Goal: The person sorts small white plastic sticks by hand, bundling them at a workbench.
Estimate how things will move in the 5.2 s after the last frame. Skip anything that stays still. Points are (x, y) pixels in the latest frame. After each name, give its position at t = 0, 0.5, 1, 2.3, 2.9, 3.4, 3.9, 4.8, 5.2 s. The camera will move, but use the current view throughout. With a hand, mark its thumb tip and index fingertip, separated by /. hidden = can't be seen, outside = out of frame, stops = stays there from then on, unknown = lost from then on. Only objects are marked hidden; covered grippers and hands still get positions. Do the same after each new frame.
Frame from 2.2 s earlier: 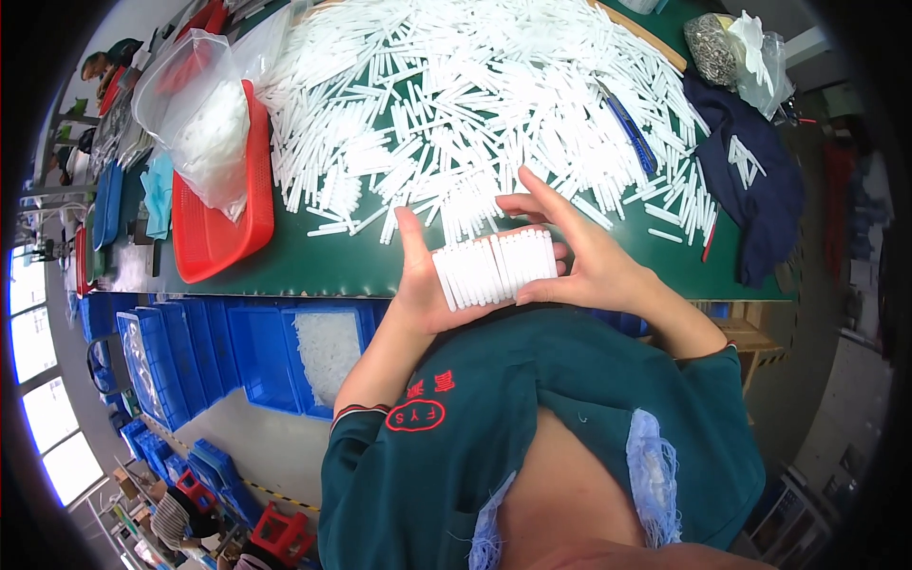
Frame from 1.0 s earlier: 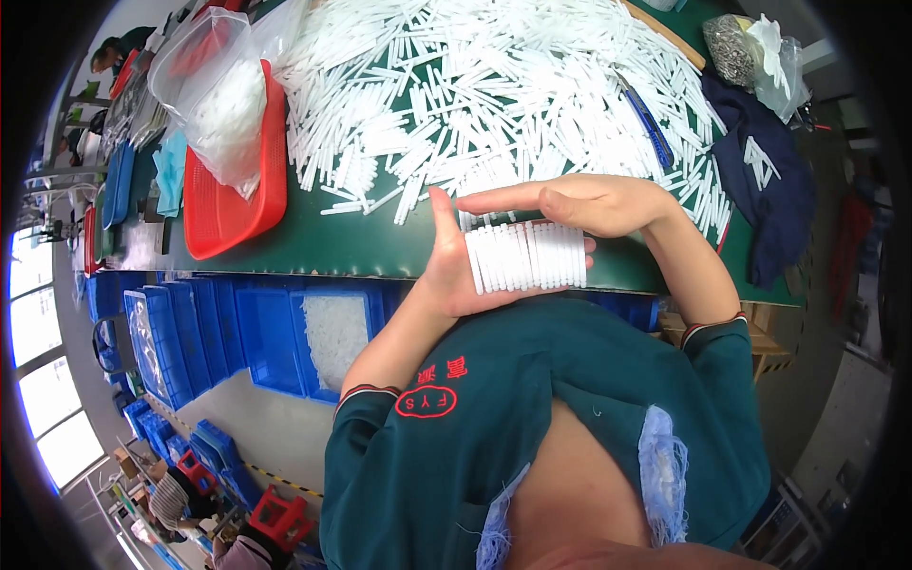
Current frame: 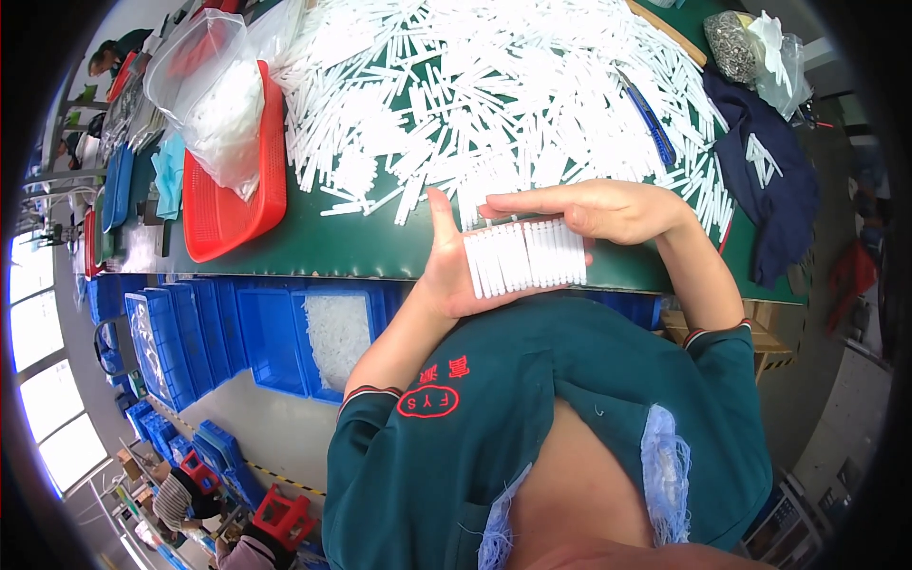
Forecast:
bunch of white plastic sticks: (524, 256) (504, 243) (501, 237) hidden (509, 234) (506, 233) (504, 231) stops
left hand: (421, 184)/(559, 204) (391, 177)/(547, 196) (383, 175)/(539, 190) unknown
right hand: (573, 217)/(498, 211) (619, 135)/(555, 104) (660, 163)/(666, 121) (631, 175)/(675, 130) (635, 169)/(672, 125) (639, 167)/(673, 124) (635, 167)/(670, 124) (562, 246)/(563, 236) (555, 248)/(555, 243)

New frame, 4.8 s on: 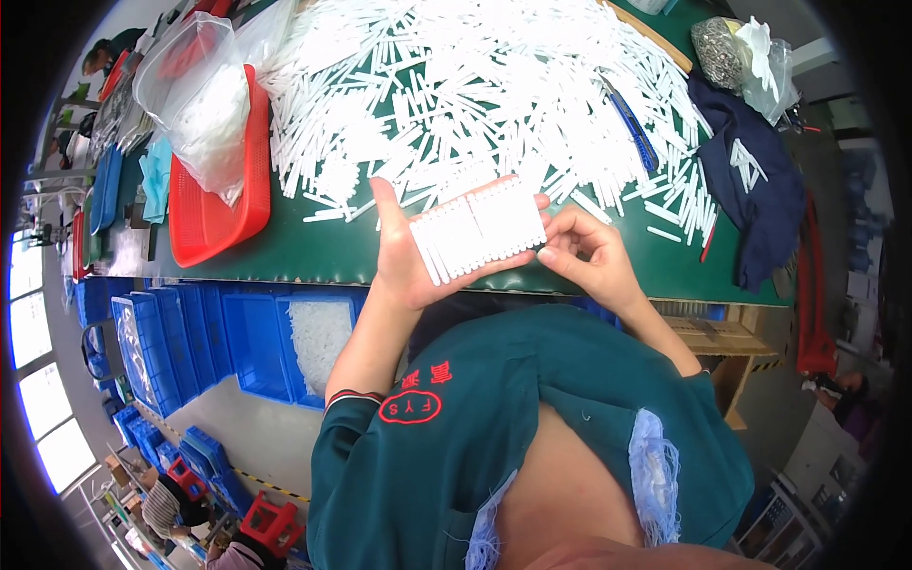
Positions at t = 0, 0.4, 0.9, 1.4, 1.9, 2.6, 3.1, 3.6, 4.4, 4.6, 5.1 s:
white plastic stick: hidden (533, 214) (530, 218) (730, 139) (737, 152) hidden hidden hidden hidden hidden hidden
right hand: (542, 252)/(544, 243) (535, 254)/(535, 249) (543, 254)/(541, 253) (726, 163)/(723, 162) (741, 154)/(744, 150) (694, 151)/(703, 135) (695, 151)/(703, 133) (516, 272)/(505, 208) (662, 136)/(691, 92) (739, 148)/(767, 139) (771, 151)/(798, 150)

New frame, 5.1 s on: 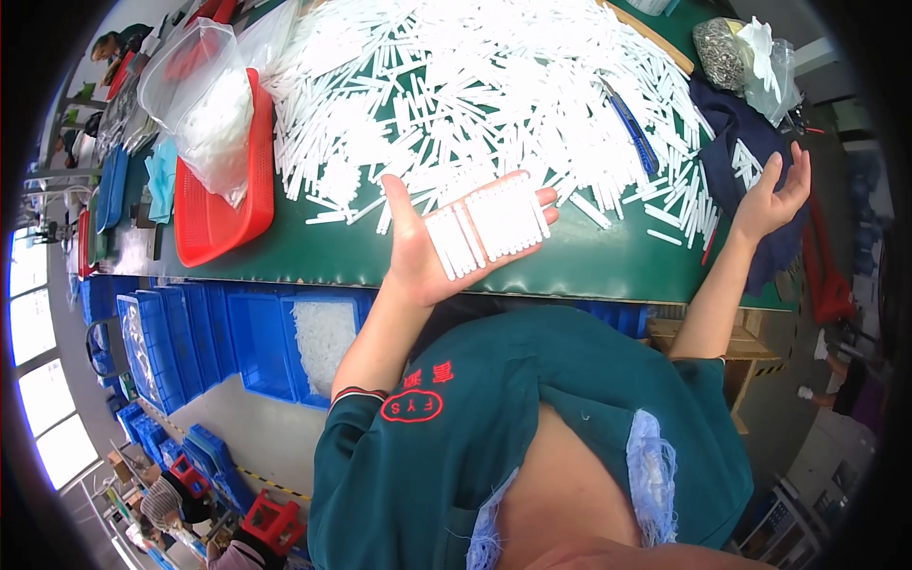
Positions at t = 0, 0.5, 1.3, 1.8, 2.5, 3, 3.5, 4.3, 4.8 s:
bunch of white plastic sticks: (487, 227) (488, 228) (491, 228) (492, 230) (493, 229) (309, 72) hidden hidden hidden
left hand: (374, 169)/(522, 173) (376, 168)/(524, 175) (373, 173)/(520, 171) (373, 173)/(523, 174) (386, 179)/(519, 175) (290, 29)/(322, 18) (196, 81)/(193, 63) (501, 64)/outside (491, 39)/(487, 16)
right hand: (774, 153)/(801, 152) (768, 165)/(793, 167) (767, 166)/(790, 167) (767, 168)/(790, 168) (765, 165)/(789, 166) (764, 170)/(785, 166) (763, 168)/(784, 165) (567, 152)/(577, 111) (586, 139)/(616, 104)

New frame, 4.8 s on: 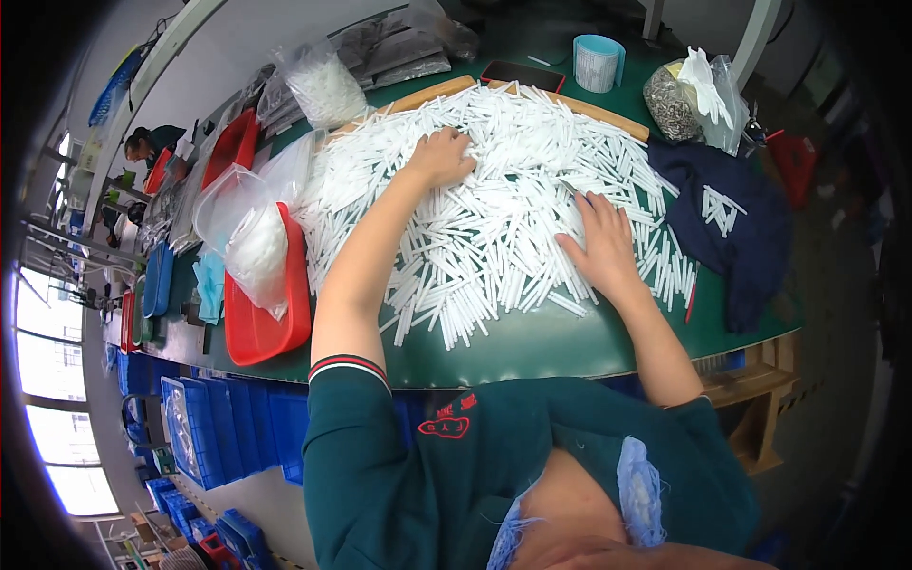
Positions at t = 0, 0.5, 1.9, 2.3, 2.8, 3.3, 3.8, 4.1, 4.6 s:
bunch of white plastic sticks: hidden hidden (481, 216) (482, 228) (471, 253) (460, 287) (458, 307) stops
left hand: (471, 161)/(466, 138) (436, 239)/(443, 183) (490, 185)/(496, 185) (493, 195)/(502, 191) (472, 232)/(490, 224) (422, 258)/(477, 247) (390, 274)/(480, 247) (394, 282)/(477, 255) (400, 284)/(480, 254)
right hand: (561, 237)/(582, 197) (562, 235)/(582, 193) (477, 245)/(452, 171) (476, 252)/(448, 191) (486, 284)/(462, 201) (506, 329)/(477, 266) (505, 362)/(466, 303) (507, 367)/(469, 302) (506, 369)/(467, 302)

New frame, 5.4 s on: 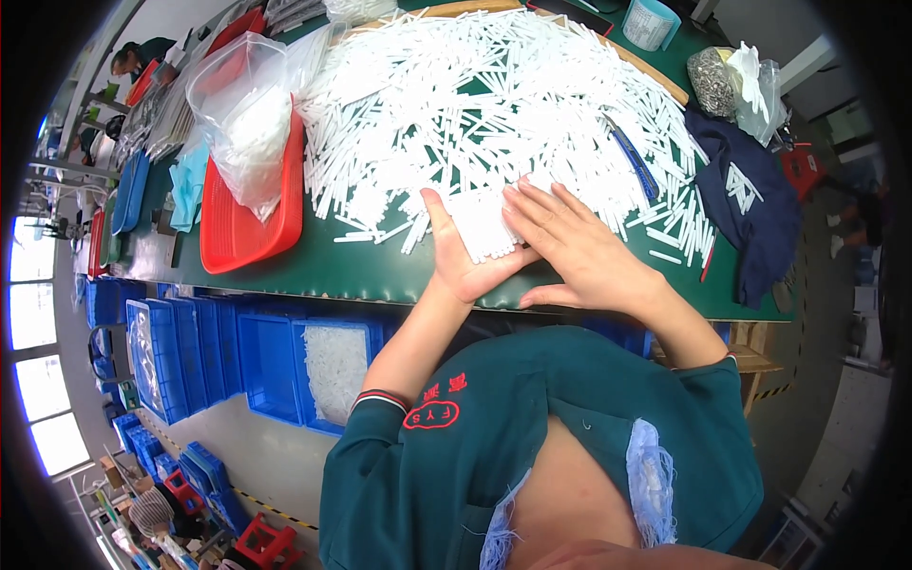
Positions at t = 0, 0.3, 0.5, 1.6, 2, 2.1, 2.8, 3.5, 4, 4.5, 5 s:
bunch of white plastic sticks: (497, 224) (510, 229) (508, 229) (510, 251) (512, 255) (514, 254) (508, 254) (507, 260) (506, 276) stops
right hand: (528, 300)/(509, 208) (506, 306)/(477, 211) (506, 310)/(477, 210) (540, 302)/(530, 190) (526, 304)/(511, 219) (522, 300)/(510, 215) (493, 299)/(473, 217) (547, 277)/(549, 182) (551, 315)/(542, 230) (550, 316)/(545, 229) (554, 314)/(548, 224)

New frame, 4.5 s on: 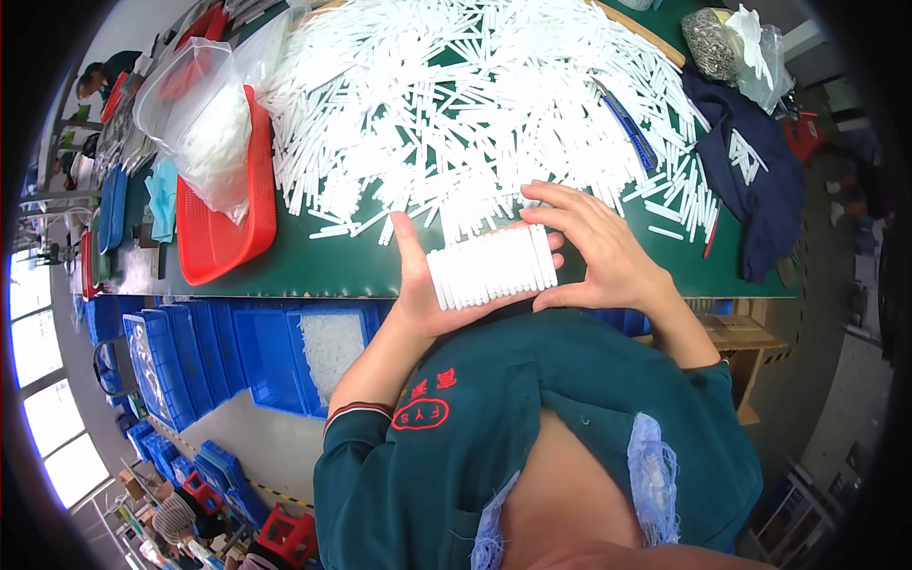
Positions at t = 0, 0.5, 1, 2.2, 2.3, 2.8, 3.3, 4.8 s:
bunch of white plastic sticks: (492, 266) (495, 267) (494, 262) (493, 246) (492, 246) (484, 244) hidden (489, 244)
right hand: (540, 304)/(530, 212) (544, 302)/(532, 207) (537, 316)/(497, 281) (585, 212)/(593, 166) (610, 187)/(623, 147) (622, 176)/(634, 141) (618, 179)/(631, 144) (516, 265)/(461, 193)

